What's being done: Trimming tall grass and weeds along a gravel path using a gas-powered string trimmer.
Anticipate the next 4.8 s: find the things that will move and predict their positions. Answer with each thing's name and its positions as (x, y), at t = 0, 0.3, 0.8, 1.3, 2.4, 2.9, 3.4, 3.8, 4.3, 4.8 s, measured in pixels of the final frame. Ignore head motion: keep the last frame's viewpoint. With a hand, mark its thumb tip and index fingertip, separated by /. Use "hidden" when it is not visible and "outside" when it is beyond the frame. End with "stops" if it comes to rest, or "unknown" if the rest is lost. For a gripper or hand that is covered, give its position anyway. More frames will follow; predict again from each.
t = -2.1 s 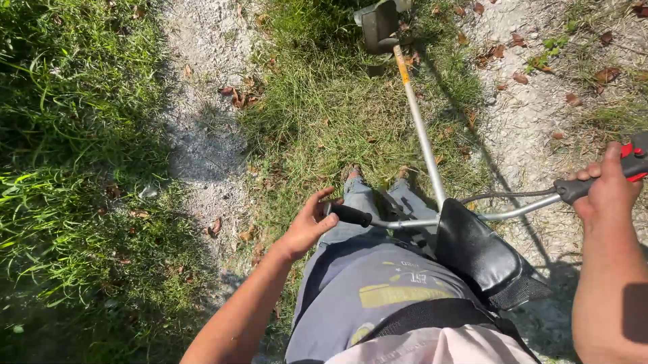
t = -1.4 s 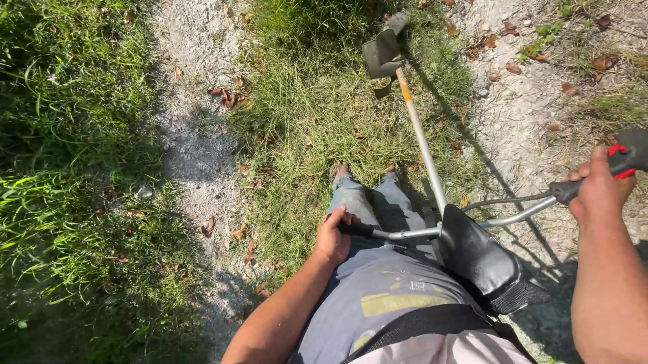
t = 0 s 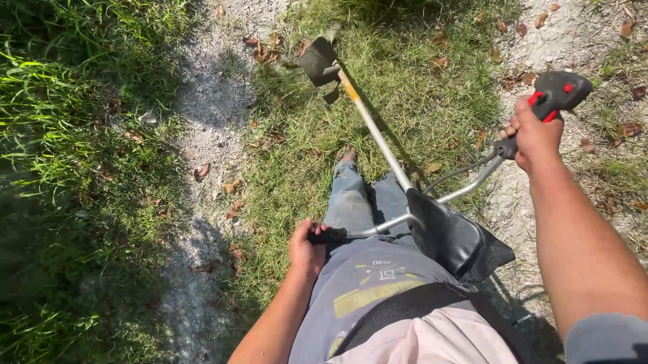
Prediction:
gas-powered string trimmer: (396, 167) (421, 167) (461, 178) (464, 181) (394, 167) (418, 165) (469, 171) (463, 141) (404, 101) (389, 94)
left hand: (309, 218)/(310, 229) (328, 201)/(327, 215) (363, 184)/(358, 195) (364, 186)/(358, 197) (311, 226)/(312, 233) (324, 206)/(325, 218) (368, 178)/(362, 189) (357, 151)/(353, 161) (306, 144)/(307, 155) (296, 143)/(296, 153)
right hand: (515, 102)/(521, 107) (570, 126)/(573, 133) (638, 184)/(647, 189) (634, 188)/(640, 199) (504, 99)/(510, 101) (551, 119)/(557, 124) (630, 174)/(637, 179) (624, 139)/(635, 142) (540, 50)/(554, 54) (517, 38)/(522, 39)

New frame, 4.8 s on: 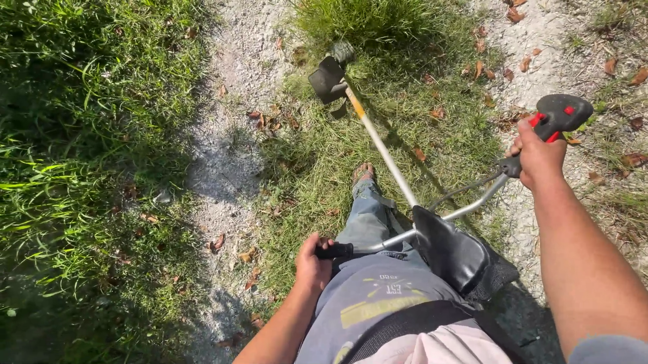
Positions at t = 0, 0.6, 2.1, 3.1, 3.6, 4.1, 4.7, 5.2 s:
gas-powered string trimmer: (402, 183) (468, 197) (398, 185) (450, 206) (421, 226) (432, 226) (482, 233) (475, 207)
left hand: (316, 232)/(317, 243) (370, 207)/(366, 217) (317, 238)/(319, 247) (354, 234)/(352, 247) (341, 282)/(343, 295) (348, 273)/(350, 285) (385, 246)/(382, 257) (380, 212)/(375, 221)
right hand: (518, 126)/(523, 126) (635, 196)/outside (511, 118)/(516, 122) (603, 176)/(606, 180) (522, 153)/(526, 150) (552, 163)/(558, 166) (624, 235)/(629, 231) (626, 214)/(631, 220)

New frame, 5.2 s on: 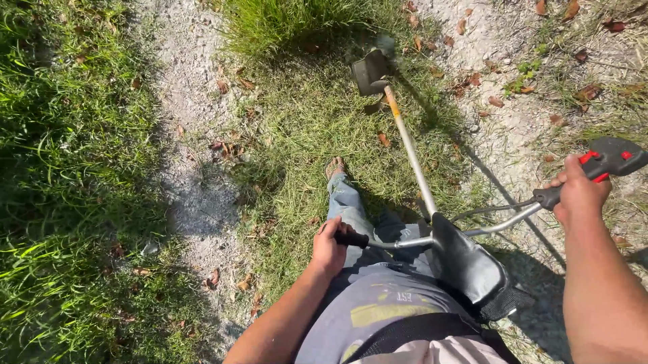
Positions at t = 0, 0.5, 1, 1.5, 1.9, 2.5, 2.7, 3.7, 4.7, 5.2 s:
gas-powered string trimmer: (425, 189) (361, 164) (342, 146) (394, 143) (428, 138) (388, 120) (371, 118) (388, 96) (347, 84) (303, 80)
left hand: (340, 218)/(337, 228) (288, 217)/(286, 228) (272, 205)/(274, 218) (312, 180)/(309, 192) (339, 169)/(336, 180) (314, 184)/(318, 195) (308, 194)/(314, 205) (312, 155)/(312, 164) (271, 144)/(273, 154) (245, 158)/(249, 168)
right hand: (567, 158)/(574, 163) (473, 96)/(490, 98) (445, 68)/(452, 71) (524, 100)/(527, 101) (575, 103)/(583, 106) (492, 41)/(510, 38) (453, 22)/(457, 20) (513, 21)/(523, 25) (458, 5)/(470, 7) outside

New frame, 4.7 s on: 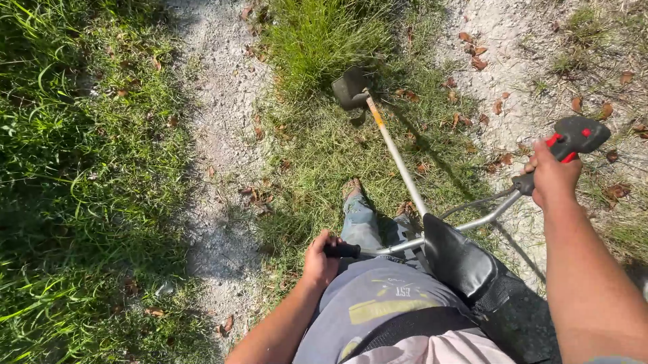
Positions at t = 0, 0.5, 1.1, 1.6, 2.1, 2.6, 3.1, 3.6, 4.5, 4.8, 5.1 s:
gas-powered string trimmer: (414, 191) (374, 184) (407, 191) (414, 197) (381, 197) (397, 190) (393, 201) (408, 206) (450, 168) (404, 148) (373, 139)
left hand: (326, 231)/(327, 242) (300, 244)/(304, 255) (323, 229)/(323, 240) (332, 241)/(333, 253) (317, 266)/(321, 277) (331, 255)/(335, 266) (340, 274)/(345, 284) (353, 278)/(360, 288) (360, 201)/(361, 212) (324, 201)/(325, 212) (304, 207)/(309, 218)
right hand: (536, 143)/(547, 146) (474, 114)/(477, 110) (531, 139)/(537, 140) (535, 140)/(539, 141) (461, 116)/(466, 115) (483, 105)/(487, 108) (463, 109)/(465, 103) (483, 116)/(486, 115) (591, 132)/(605, 138) (515, 86)/(520, 83) (458, 60)/(460, 54)

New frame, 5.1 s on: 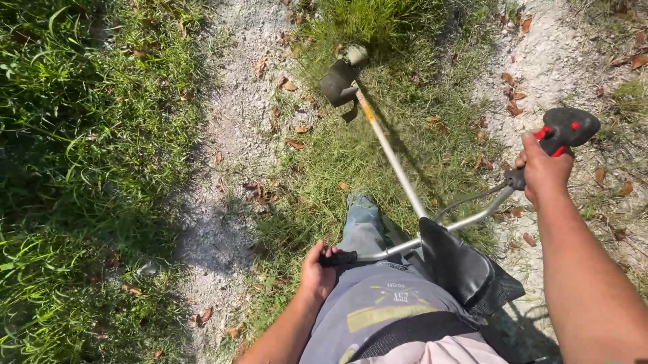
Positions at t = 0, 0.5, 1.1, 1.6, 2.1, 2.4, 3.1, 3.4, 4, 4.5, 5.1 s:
gas-powered string trimmer: (410, 192) (399, 179) (456, 172) (452, 154) (435, 163) (439, 167) (456, 168) (446, 187) (440, 195) (484, 167) (511, 145)
left hand: (320, 239)/(322, 253) (314, 223)/(313, 233) (359, 182)/(359, 189) (362, 199)/(363, 207) (364, 230)/(371, 239) (367, 234)/(372, 243) (374, 223)/(375, 229) (363, 241)/(365, 244) (354, 238)/(357, 249) (387, 185)/(387, 195) (405, 154)/(404, 165)
right hand: (522, 138)/(526, 133) (517, 128)/(519, 131) (601, 171)/(613, 171) (574, 98)/(580, 99) (529, 81)/(536, 84) (531, 79)/(536, 77) (572, 94)/(577, 95) (554, 116)/(560, 118) (560, 143)/(570, 149) (610, 153)/(619, 156) outside

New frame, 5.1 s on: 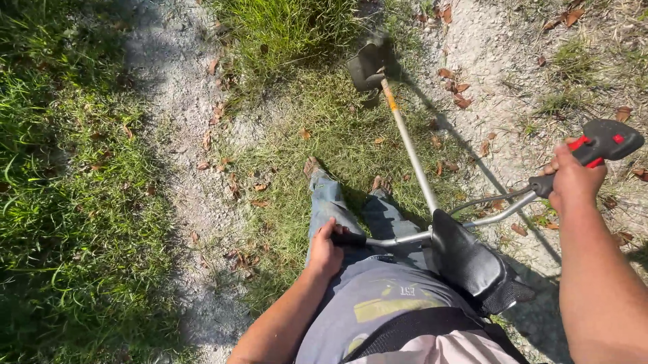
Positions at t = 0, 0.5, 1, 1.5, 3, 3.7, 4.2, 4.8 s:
gas-powered string trimmer: (425, 187) (377, 169) (337, 169) (352, 170) (375, 119) (346, 105) (395, 99) (413, 108)
left hand: (333, 218)/(334, 231) (295, 221)/(300, 234) (276, 240)/(280, 249) (286, 233)/(289, 241) (289, 157)/(289, 165) (278, 178)/(283, 186) (311, 145)/(312, 152) (325, 146)/(324, 157)
right hand: (557, 148)/(564, 143) (484, 106)/(500, 104) (412, 88)/(418, 86) (440, 89)/(445, 84) (502, 68)/(515, 72) (429, 19)/(434, 16) (519, 39)/(532, 43) (547, 62)/(553, 65)

